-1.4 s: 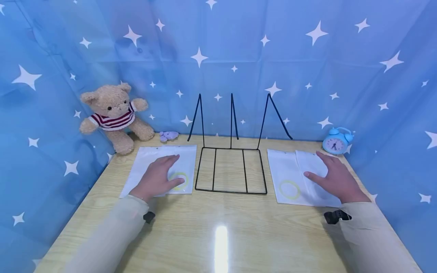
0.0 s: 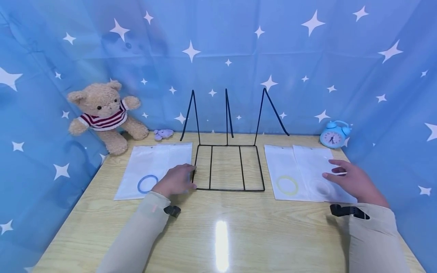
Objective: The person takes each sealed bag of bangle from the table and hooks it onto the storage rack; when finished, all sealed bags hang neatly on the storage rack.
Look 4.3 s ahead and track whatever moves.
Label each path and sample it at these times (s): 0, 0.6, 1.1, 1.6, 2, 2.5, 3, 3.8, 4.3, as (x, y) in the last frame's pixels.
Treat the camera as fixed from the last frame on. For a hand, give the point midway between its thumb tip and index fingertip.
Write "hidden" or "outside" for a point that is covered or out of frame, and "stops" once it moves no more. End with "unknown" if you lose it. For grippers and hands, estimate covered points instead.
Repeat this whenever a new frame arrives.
sealed bag with white bangle: (318, 172) (318, 172) (318, 172) (321, 172) (320, 172) (320, 173) (318, 171) (312, 162) (312, 156)
right hand: (332, 167) (336, 172) (345, 178) (349, 182) (350, 181) (347, 180) (346, 177) (340, 165) (336, 161)

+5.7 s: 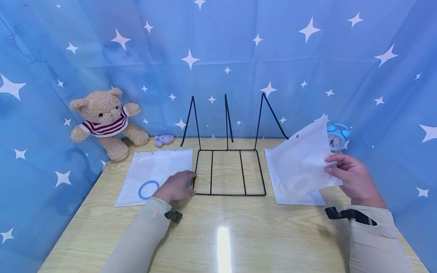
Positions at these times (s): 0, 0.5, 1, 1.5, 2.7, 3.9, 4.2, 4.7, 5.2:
sealed bag with white bangle: (306, 161) (303, 161) (295, 161) (290, 161) (284, 162) (280, 152) (279, 150) (277, 146) (276, 143)
right hand: (330, 165) (328, 165) (323, 164) (317, 168) (306, 178) (305, 171) (303, 168) (302, 166) (301, 163)

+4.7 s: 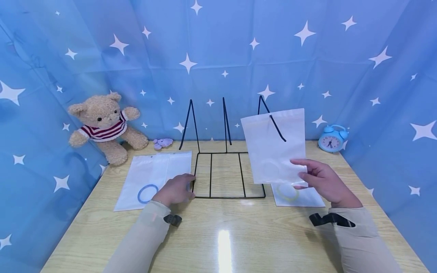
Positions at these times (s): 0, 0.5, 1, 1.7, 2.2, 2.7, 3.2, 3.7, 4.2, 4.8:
sealed bag with white bangle: (275, 148) (274, 145) (272, 139) (270, 135) (269, 137) (270, 135) (269, 131) (267, 129) (262, 126) (262, 126)
right hand: (300, 167) (300, 164) (299, 161) (297, 162) (296, 161) (294, 161) (293, 161) (294, 161) (301, 160) (313, 176)

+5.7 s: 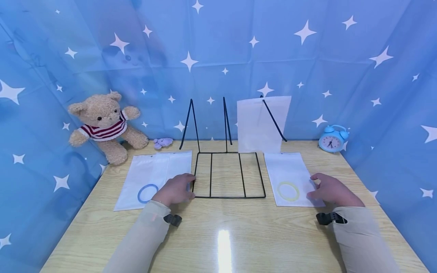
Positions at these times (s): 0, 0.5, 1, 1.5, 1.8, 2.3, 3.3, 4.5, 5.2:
sealed bag with yellow bangle: (291, 178) (291, 178) (289, 178) (289, 179) (288, 178) (290, 176) (298, 160) (315, 146) (315, 144)
right hand: (315, 188) (315, 187) (311, 187) (310, 187) (312, 185) (309, 182) (318, 168) (330, 159) (328, 158)

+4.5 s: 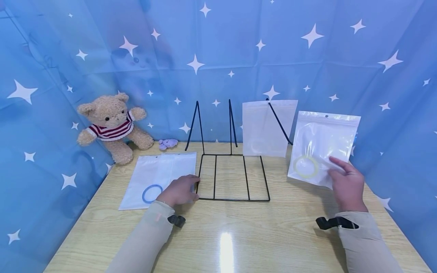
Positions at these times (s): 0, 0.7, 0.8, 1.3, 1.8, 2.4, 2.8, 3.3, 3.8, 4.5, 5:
sealed bag with yellow bangle: (322, 149) (323, 148) (320, 149) (305, 152) (289, 158) (276, 166) (271, 168) (267, 169) (263, 170) (258, 172) (255, 170)
right hand: (337, 164) (334, 162) (333, 162) (323, 164) (313, 169) (302, 175) (298, 176) (295, 178) (292, 180) (291, 183) (287, 182)

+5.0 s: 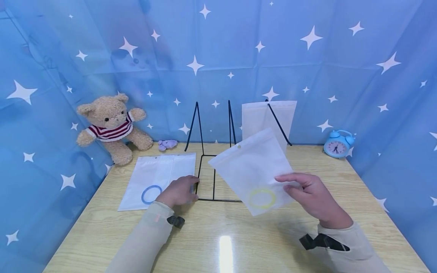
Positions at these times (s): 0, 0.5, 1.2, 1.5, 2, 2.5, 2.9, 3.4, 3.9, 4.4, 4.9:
sealed bag with yellow bangle: (255, 171) (251, 171) (247, 168) (244, 168) (240, 169) (239, 170) (238, 170) (237, 168) (238, 167) stops
right hand: (286, 183) (282, 183) (274, 181) (271, 183) (267, 191) (265, 192) (264, 193) (265, 191) stops

